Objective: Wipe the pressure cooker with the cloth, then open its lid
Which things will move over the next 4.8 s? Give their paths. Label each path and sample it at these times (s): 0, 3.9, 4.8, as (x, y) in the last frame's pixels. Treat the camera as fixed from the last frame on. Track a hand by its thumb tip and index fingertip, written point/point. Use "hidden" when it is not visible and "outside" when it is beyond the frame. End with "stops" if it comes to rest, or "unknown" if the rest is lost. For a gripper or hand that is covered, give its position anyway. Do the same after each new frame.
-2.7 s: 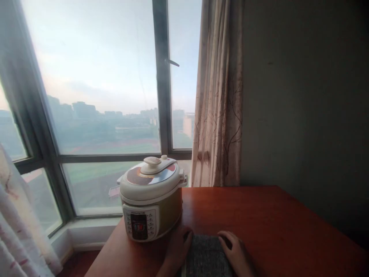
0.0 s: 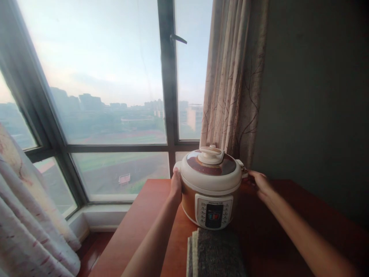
white and brown pressure cooker: (210, 189) (224, 195) (224, 195)
folded grey patterned cloth: (214, 254) hidden (224, 148)
left hand: (177, 166)/(186, 167) (173, 179)/(169, 177) (180, 169)/(183, 172)

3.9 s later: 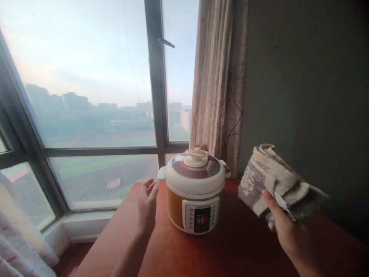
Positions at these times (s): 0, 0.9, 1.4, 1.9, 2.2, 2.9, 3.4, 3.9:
folded grey patterned cloth: hidden (211, 151) (212, 155) (215, 159) (219, 173) (213, 178) (215, 155) (214, 165)
left hand: (158, 183)/(154, 180) (166, 172)/(170, 175) (167, 173)/(173, 173) unknown

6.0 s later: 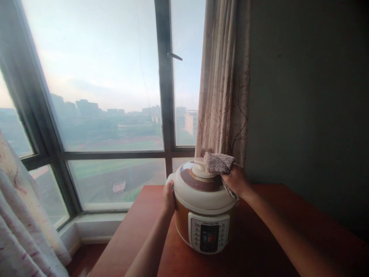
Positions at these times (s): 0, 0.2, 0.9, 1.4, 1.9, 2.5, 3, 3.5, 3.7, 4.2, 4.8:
folded grey patterned cloth: (219, 164) (227, 184) (216, 154) (192, 152) (209, 156) (214, 154) (220, 159) (193, 153) (193, 152) (203, 166) (225, 196)
left hand: (174, 179)/(179, 181) (174, 179)/(178, 183) (174, 177)/(176, 171) stops
right hand: (220, 173)/(212, 164) (227, 200)/(217, 177) (212, 153)/(213, 152) (190, 147)/(190, 147) (211, 160)/(208, 160) (213, 159)/(212, 160) (222, 166)/(216, 164) (194, 157)/(196, 158) (193, 158)/(194, 158) unknown

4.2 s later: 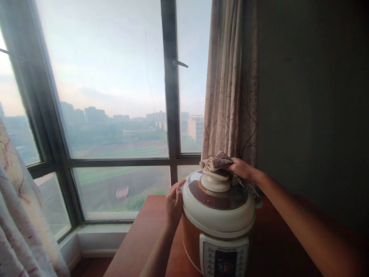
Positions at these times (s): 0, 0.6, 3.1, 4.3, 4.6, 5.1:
folded grey patterned cloth: (214, 177) (244, 215) (201, 203) (228, 172) (243, 201) (193, 239)
left hand: (179, 187)/(186, 181) (179, 186)/(185, 181) (181, 191)/(184, 186) (181, 193)/(184, 184) (180, 193)/(181, 187) unknown

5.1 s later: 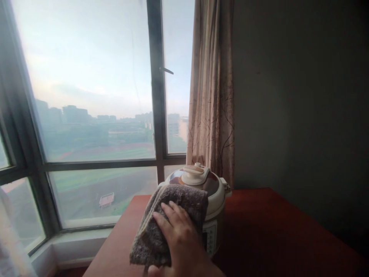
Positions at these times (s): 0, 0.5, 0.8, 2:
folded grey patterned cloth: (169, 223) (175, 192) (177, 180) (195, 160)
right hand: (157, 254)/(155, 214) (208, 177)/(201, 171) (213, 176)/(209, 169) (213, 180)/(206, 170)

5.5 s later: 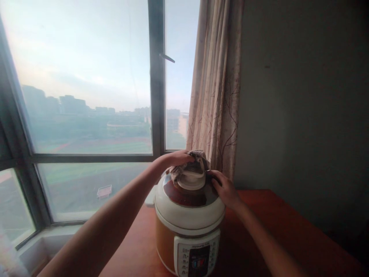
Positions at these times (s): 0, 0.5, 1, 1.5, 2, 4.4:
folded grey patterned cloth: hidden (172, 176) (171, 182) (183, 161) (189, 160) (194, 161)

